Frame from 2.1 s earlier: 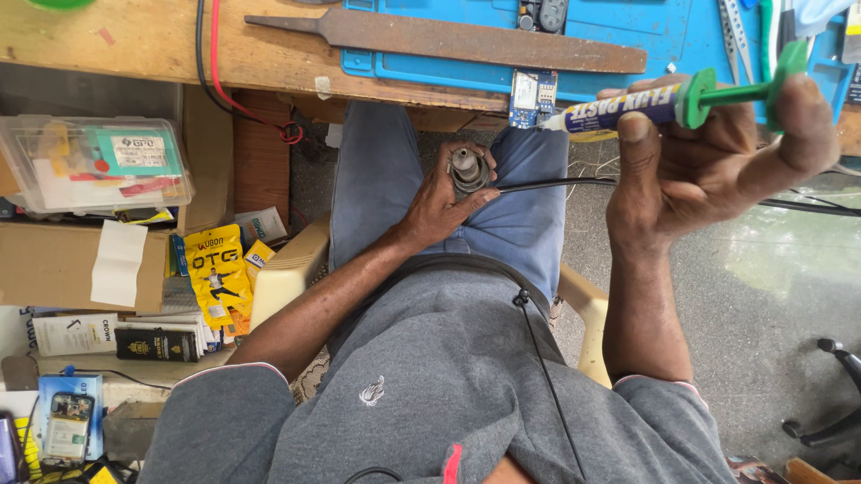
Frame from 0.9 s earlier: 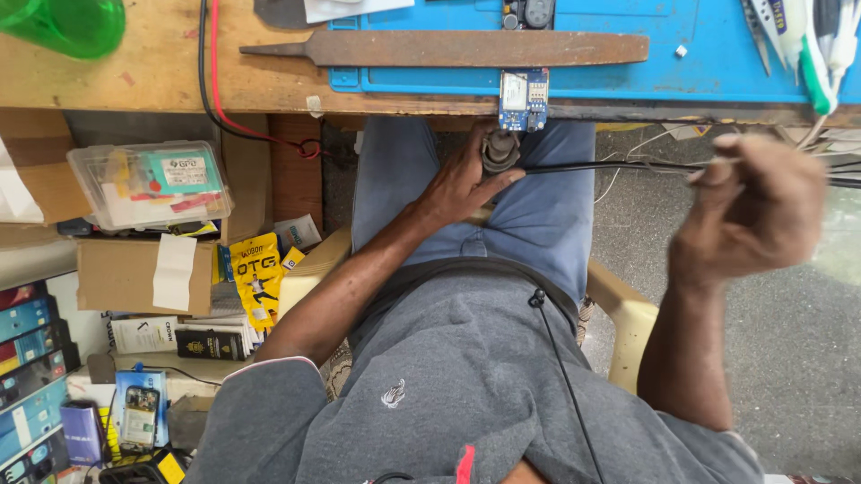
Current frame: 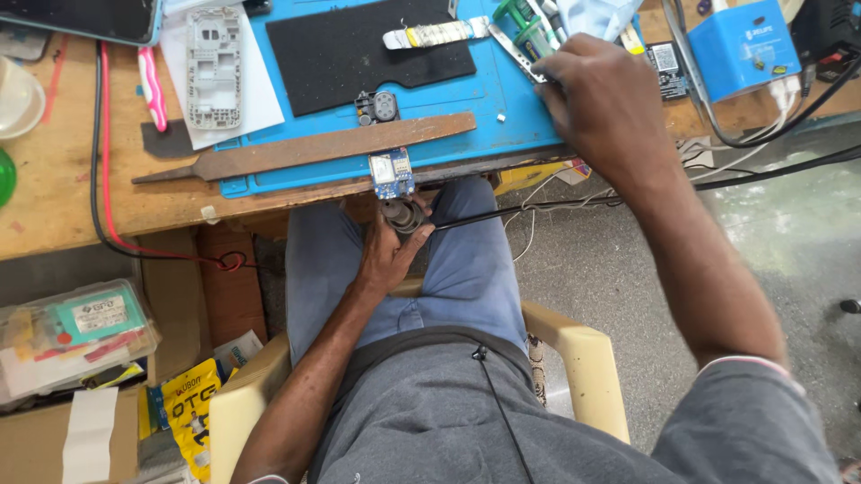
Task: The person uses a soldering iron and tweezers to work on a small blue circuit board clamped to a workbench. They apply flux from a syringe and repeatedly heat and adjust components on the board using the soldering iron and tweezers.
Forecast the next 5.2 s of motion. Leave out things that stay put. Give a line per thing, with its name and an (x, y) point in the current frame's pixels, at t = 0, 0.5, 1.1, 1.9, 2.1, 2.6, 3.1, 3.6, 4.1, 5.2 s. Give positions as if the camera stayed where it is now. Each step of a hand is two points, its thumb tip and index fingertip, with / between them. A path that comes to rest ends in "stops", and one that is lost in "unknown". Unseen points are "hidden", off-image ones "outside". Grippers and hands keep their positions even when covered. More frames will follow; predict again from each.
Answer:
metal tweezers: (515, 52) (566, 62) (626, 62) (531, 103) (526, 102) (528, 103) (635, 60) (592, 81) stops
right hand: (540, 86)/(542, 70) (569, 76)/(562, 37) (593, 54)/(582, 72) (520, 117)/(526, 105) (522, 118)/(530, 102) (535, 124)/(528, 107) (680, 35)/(624, 60) (543, 101)/(569, 80) stops

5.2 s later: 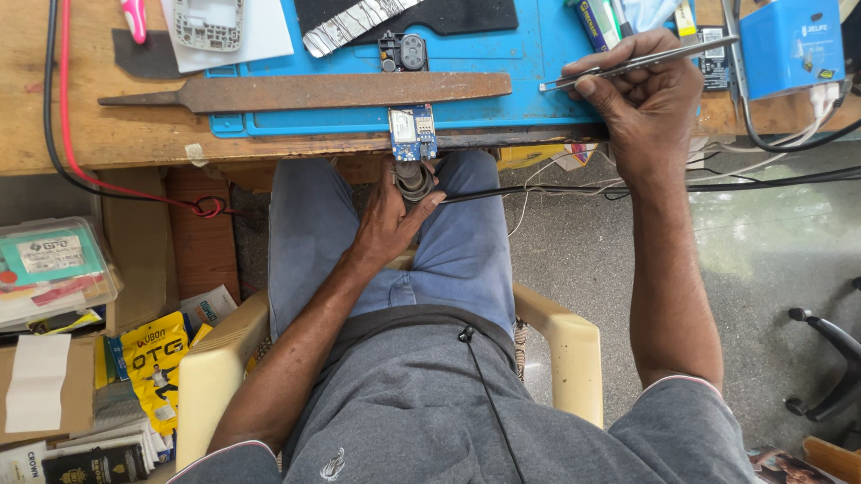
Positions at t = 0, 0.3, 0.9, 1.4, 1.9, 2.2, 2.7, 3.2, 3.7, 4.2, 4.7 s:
metal tweezers: (642, 62) (645, 78) (626, 105) (628, 103) stops
left hand: (440, 197)/(419, 165) (440, 197)/(420, 166) (445, 195)/(420, 158) (447, 195)/(420, 155) (449, 194)/(425, 151) (448, 193)/(422, 148) (447, 193)/(422, 151) (445, 192)/(422, 151) (446, 186)/(412, 138) stops
right hand: (580, 75)/(612, 63) (586, 82)/(618, 72) (583, 98)/(625, 89) (587, 98)/(629, 91) (588, 97)/(631, 91) (589, 99)/(628, 90) stops

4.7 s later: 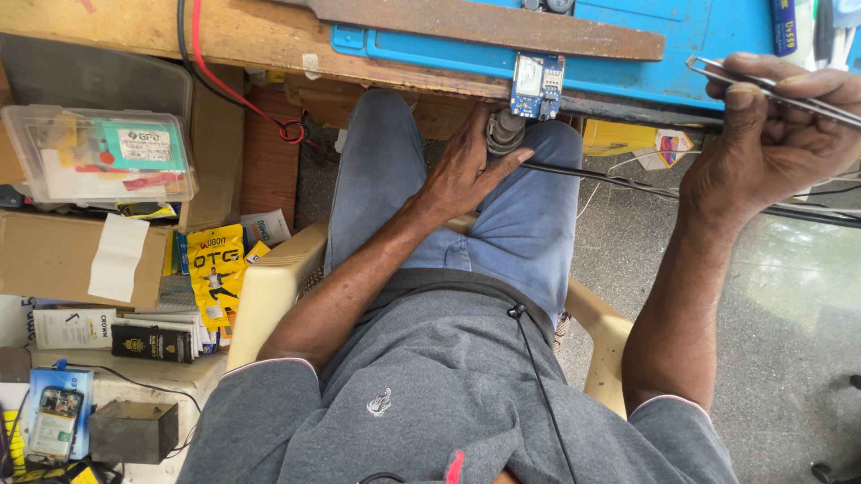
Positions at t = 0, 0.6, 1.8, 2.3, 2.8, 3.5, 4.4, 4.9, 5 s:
metal tweezers: (784, 95) (787, 94) (783, 94) (763, 109) (697, 115) (689, 119) (685, 112) (672, 111) (672, 109)
tiny silver connector component: (691, 62) (694, 61) (689, 62) (653, 83) (552, 107) stops
right hand: (740, 85)/(789, 79) (745, 85)/(793, 78) (738, 88)/(783, 79) (710, 102)/(780, 93) (610, 110)/(678, 96) (609, 114)/(672, 107) (595, 108)/(655, 95) (574, 116)/(631, 93) (578, 113)/(633, 93)

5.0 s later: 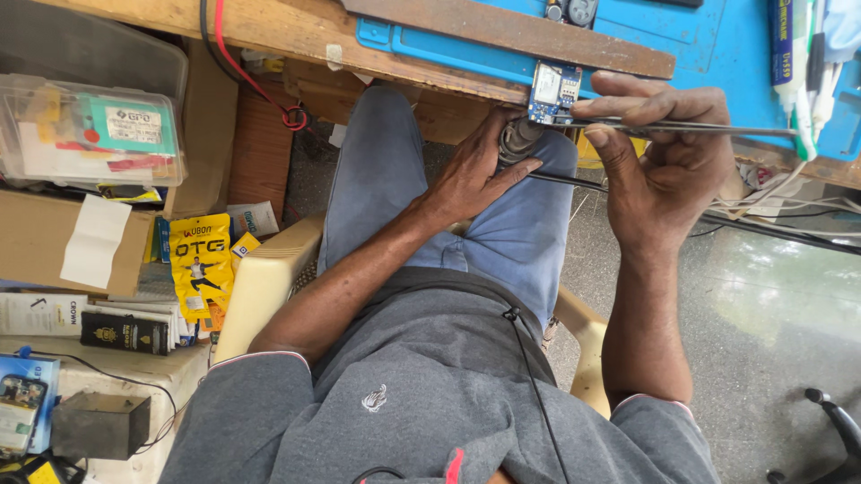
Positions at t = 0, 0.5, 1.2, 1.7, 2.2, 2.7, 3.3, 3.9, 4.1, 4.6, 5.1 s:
metal tweezers: (681, 126) (679, 126) (678, 124) (676, 119) (670, 119) (670, 114) (670, 122) (670, 124) (669, 125) (667, 130) (709, 123)
right hand: (589, 124)/(645, 109) (588, 124)/(644, 112) (586, 124)/(642, 110) (583, 121)/(638, 108) (576, 122)/(627, 108) (579, 119)/(629, 107) (578, 121)/(631, 111) (573, 120)/(627, 113) (573, 122)/(625, 116) (575, 120)/(624, 116) (605, 120)/(672, 111)

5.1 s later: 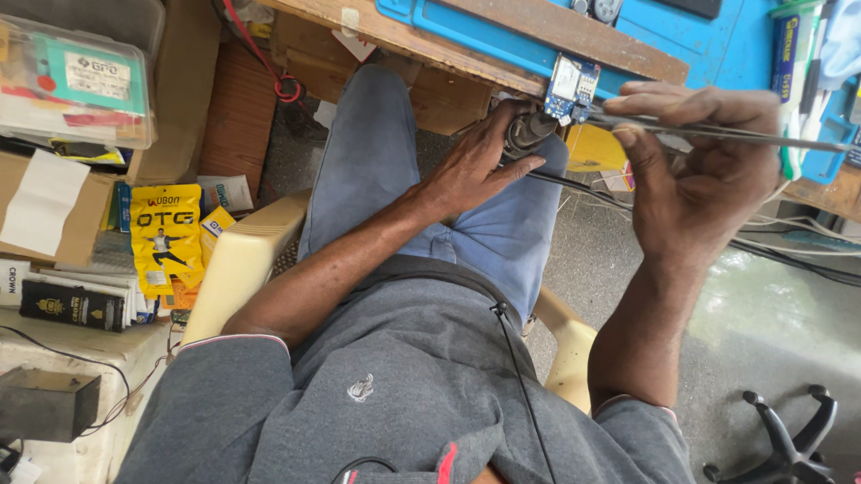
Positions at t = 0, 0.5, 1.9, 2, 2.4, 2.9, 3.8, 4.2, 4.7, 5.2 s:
hot air soldering gun with black cable: (529, 130) (527, 131) (477, 154) (481, 152) (481, 157) (484, 154) (474, 157) stops
metal tweezers: (720, 132) (672, 150) (705, 106) (706, 109) (714, 99) (762, 109) (750, 171) (761, 164) (779, 151) (789, 148)
tiny silver connector component: (580, 114) hidden hidden hidden (681, 103) (681, 103) (674, 111) stops
left hand: (538, 163)/(525, 115) (540, 162)/(528, 109) (506, 182)/(491, 143) (510, 180)/(494, 141) (510, 184)/(496, 142) (506, 182)/(493, 139) (503, 183)/(490, 140) (502, 180)/(489, 135) stops
right hand: (617, 121)/(685, 118) (586, 137)/(644, 129) (689, 108)/(699, 96) (692, 115)/(701, 96) (700, 109)/(708, 97) (738, 97)/(740, 105) (709, 140)/(738, 131) (716, 138)/(753, 130) (722, 129)/(755, 133) (729, 125)/(763, 127)

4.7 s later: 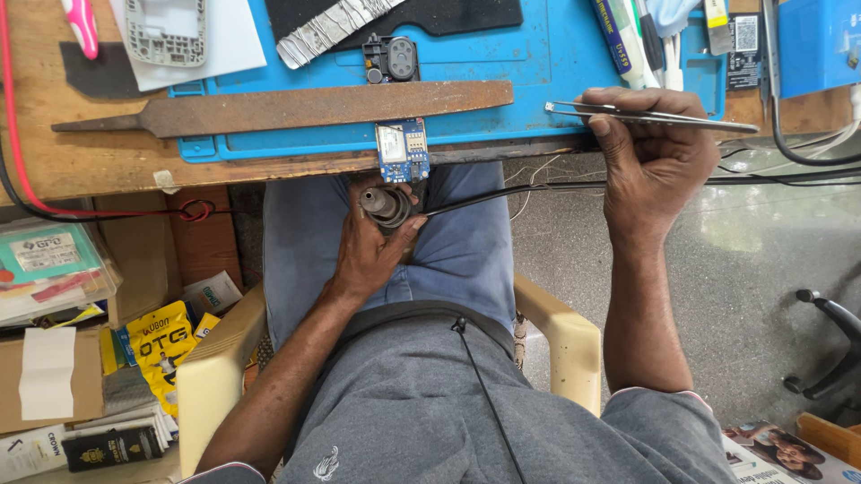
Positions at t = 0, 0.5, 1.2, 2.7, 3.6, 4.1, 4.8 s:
hot air soldering gun with black cable: (383, 206) (385, 205) (407, 185) (414, 180) stops
metal tweezers: (652, 118) (658, 114) (586, 151) (544, 160) (534, 160) (526, 157) (512, 157)
tiny silver connector component: (549, 106) (551, 107) (490, 141) (434, 162) (431, 165) (428, 165) (418, 168)
left hand: (422, 220)/(392, 183) (422, 218)/(391, 179) (430, 204)/(400, 162) (437, 203)/(404, 158) stops
right hand: (593, 112)/(623, 108) (597, 108)/(627, 102) (540, 152)/(576, 142) (477, 164)/(530, 151) (469, 164)/(521, 151) (464, 164)/(512, 152) (451, 166)/(496, 151)

